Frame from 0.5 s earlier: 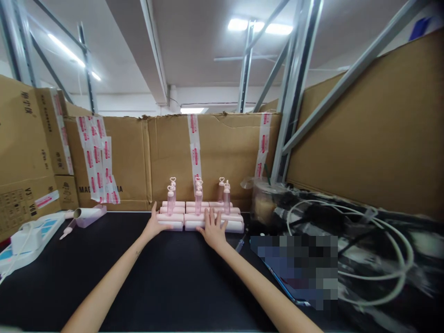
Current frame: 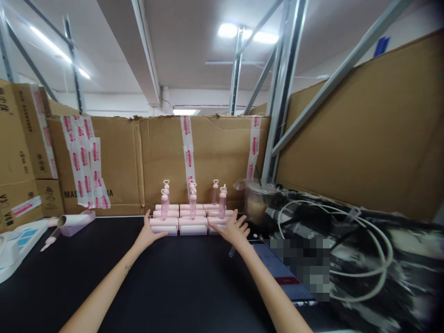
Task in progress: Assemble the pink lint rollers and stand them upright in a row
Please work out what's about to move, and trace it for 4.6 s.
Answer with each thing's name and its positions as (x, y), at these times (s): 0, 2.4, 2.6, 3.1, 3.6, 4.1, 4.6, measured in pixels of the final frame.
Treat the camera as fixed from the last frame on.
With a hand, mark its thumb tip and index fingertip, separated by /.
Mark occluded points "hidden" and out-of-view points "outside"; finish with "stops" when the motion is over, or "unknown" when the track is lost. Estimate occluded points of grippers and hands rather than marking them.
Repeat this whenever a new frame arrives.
pink lint roller frame: (164, 222) (165, 222) (165, 222) (165, 222) (166, 226) (164, 246) (173, 268)
clear-handled screwdriver: (232, 251) (232, 251) (232, 251) (232, 251) (227, 256) (210, 237) (199, 230)
translucent purple roller cover: (164, 230) (165, 230) (165, 230) (165, 230) (168, 234) (163, 237) (167, 245)
translucent pink roller handle: (164, 205) (166, 206) (166, 206) (166, 206) (166, 209) (176, 262) (181, 290)
left hand: (165, 231)/(149, 210) (139, 215)/(143, 215) (141, 216)/(143, 216) (148, 218)/(147, 216) (160, 234)/(161, 223) (155, 254)/(162, 235) (165, 257)/(169, 241)
right hand: (211, 219)/(239, 210) (210, 282)/(217, 289) (213, 260)/(217, 282) (250, 246)/(243, 259) (238, 263)/(223, 261) (205, 233)/(205, 229) (203, 228)/(201, 231)

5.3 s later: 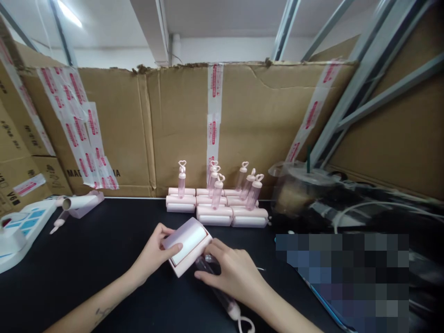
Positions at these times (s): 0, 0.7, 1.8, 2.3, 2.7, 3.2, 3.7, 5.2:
pink lint roller frame: (194, 255) (203, 256) (177, 289) (175, 284) (180, 277) (175, 262) (185, 250) (205, 265)
clear-handled screwdriver: hidden hidden (204, 274) (193, 275) (191, 275) (204, 254) (218, 252) (189, 225)
translucent purple roller cover: (182, 237) (163, 234) stops
white adhesive roll: (187, 243) (188, 249) (151, 292) (142, 293) (152, 292) (159, 272) (142, 252) (144, 227)
translucent pink roller handle: (222, 294) (228, 271) (206, 309) (185, 286) (189, 274) (194, 260) (205, 253) (228, 275)
left hand: (181, 244)/(174, 235) (161, 217)/(162, 210) (175, 237)/(183, 253) (176, 241)/(178, 250) (172, 234)/(177, 233) (161, 220)/(170, 224) (143, 211)/(153, 210) (169, 219)/(163, 206)
right hand: (202, 271)/(204, 258) (213, 267)/(211, 257) (223, 286)/(207, 290) (193, 284)/(198, 300) (188, 292)/(194, 298) (198, 261)/(198, 263) (216, 256)/(219, 264) (180, 220)/(177, 220)

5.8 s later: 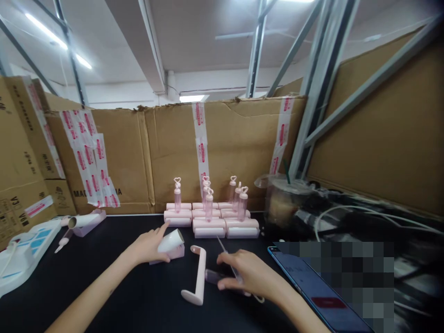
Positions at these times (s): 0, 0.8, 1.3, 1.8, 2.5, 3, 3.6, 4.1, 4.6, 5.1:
pink lint roller frame: (201, 275) (172, 253) (176, 262) (141, 251) (141, 248) (138, 251) (137, 224) stops
pink lint roller frame: (209, 224) (209, 224) (209, 224) (209, 224) (209, 224) (209, 224) (209, 224) (210, 229) (204, 232) (158, 280)
clear-handled screwdriver: (231, 263) (204, 244) (200, 288) (233, 255) (214, 259) (206, 265) (231, 235) (223, 206) (222, 224) (220, 258)
translucent purple roller cover: (169, 254) (145, 216) stops
white adhesive roll: (171, 242) (143, 210) stops
translucent pink roller handle: (217, 278) (193, 258) (192, 286) (224, 260) hidden hidden hidden hidden hidden hidden
translucent purple roller cover: (210, 233) (210, 233) (210, 233) (210, 233) (210, 233) (210, 233) (210, 233) (209, 239) (203, 263) (203, 263)
white adhesive roll: hidden hidden hidden hidden hidden hidden hidden hidden (206, 243) (146, 276)
translucent pink roller handle: (209, 206) (209, 206) (209, 206) (209, 206) (209, 206) (209, 206) (209, 206) (210, 212) (244, 216) (190, 293)
left hand: (169, 259)/(171, 226) (184, 245)/(185, 246) (185, 264)/(182, 273) (161, 244)/(155, 236) (146, 254)/(155, 248) (156, 257)/(158, 240) (143, 226)/(149, 211) (184, 251)/(176, 223) (185, 267)/(179, 232) (164, 229)/(171, 244)
right hand: (221, 283)/(219, 266) (197, 264)/(196, 255) (177, 290)/(179, 288) (214, 256)/(209, 243) (196, 263)/(191, 247) (192, 285)/(186, 271) (210, 245)/(206, 230) (206, 215)/(208, 201) (238, 219)/(248, 207) (225, 328)/(220, 301)

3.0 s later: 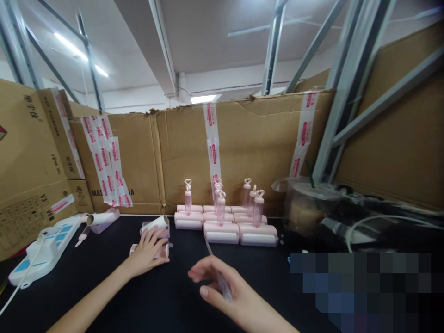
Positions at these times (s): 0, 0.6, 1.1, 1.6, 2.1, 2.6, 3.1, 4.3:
pink lint roller frame: (149, 252) (149, 224) stops
pink lint roller frame: (221, 228) (221, 228) (222, 235) (217, 238) (168, 283) (168, 300) (170, 304) (165, 269)
clear-handled screwdriver: (218, 272) (246, 242) (237, 211) (236, 230) (234, 266) (208, 292) (208, 294) (183, 287)
translucent purple roller cover: (221, 238) (221, 238) (221, 245) (215, 270) stops
white adhesive roll: hidden hidden hidden (219, 249) (157, 277) (160, 291) (161, 297) (151, 266)
translucent pink roller handle: (221, 209) (221, 209) (223, 217) (261, 223) (200, 300) (187, 321) (186, 325) (176, 277)
left hand: (166, 259)/(169, 242) (154, 227)/(160, 212) (195, 255)/(187, 226) (196, 273)/(190, 235) (174, 232)/(182, 247) (183, 243)/(188, 256) (188, 251)/(190, 263) (170, 232)/(167, 239)
right hand: (203, 291)/(197, 276) (223, 251)/(218, 235) (219, 219)/(221, 205) (253, 226)/(264, 213) outside/(233, 313) (207, 320)/(229, 330) (200, 301)/outside (187, 295)/(184, 297)

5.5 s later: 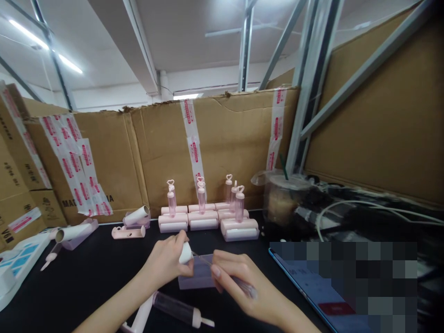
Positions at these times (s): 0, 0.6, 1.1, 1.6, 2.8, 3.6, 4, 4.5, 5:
clear-handled screwdriver: (225, 275) (232, 268) (230, 258) (230, 259) (231, 263) (227, 265) (224, 265) (217, 268) (216, 232)
white adhesive roll: (183, 252) (177, 245) (178, 238) (177, 239) (177, 243) (177, 244) (178, 248) (179, 251) (170, 239)
round pink end cap: (187, 253) (196, 251) (201, 236) stops
left hand: (187, 259)/(188, 244) (184, 251)/(187, 229) (166, 223)/(168, 221) (166, 223)/(167, 223) (167, 224)/(169, 224) (167, 225)/(169, 225) (169, 230)/(171, 227) (171, 234)/(173, 231) (162, 223)/(164, 222)
right hand: (213, 268)/(223, 293) (217, 263)/(229, 287) (218, 246)/(229, 277) (221, 248)/(233, 279) (222, 253)/(234, 283) (219, 259)/(232, 287) (214, 257)/(230, 285) (207, 258)/(223, 285) (206, 234)/(207, 235)

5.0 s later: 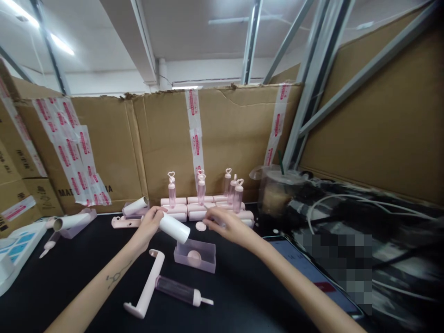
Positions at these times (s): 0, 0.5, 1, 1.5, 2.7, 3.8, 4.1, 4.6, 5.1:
pink lint roller frame: (151, 283) (151, 283) (151, 283) (151, 283) (161, 251) (167, 210) (161, 238) (171, 210) (96, 198)
clear-handled screwdriver: (218, 222) (208, 230) (229, 229) (230, 230) (204, 254) hidden hidden hidden (237, 220)
translucent purple roller cover: (195, 256) (195, 256) (195, 256) (168, 235) (123, 239) stops
white adhesive roll: (174, 228) (175, 234) (195, 246) (168, 227) (124, 230) stops
translucent pink roller handle: (179, 290) (179, 290) (179, 290) (179, 290) (184, 253) (182, 223) (182, 233) (201, 230) (227, 226)
left hand: (165, 212)/(167, 212) (170, 217)/(172, 216) (184, 228)/(185, 223) (159, 239)/(162, 217) (162, 237)/(162, 235) (179, 218)/(177, 218) (177, 242)/(169, 236) (179, 213)/(169, 217) (112, 202)/(105, 207)
right hand: (208, 223)/(209, 225) (212, 233)/(209, 238) (220, 234)/(226, 240) (223, 238)/(230, 244) (203, 264)/(199, 269) (170, 231)/(175, 224) (166, 264)/(170, 253) (173, 230)/(168, 229) (203, 233)/(223, 228)

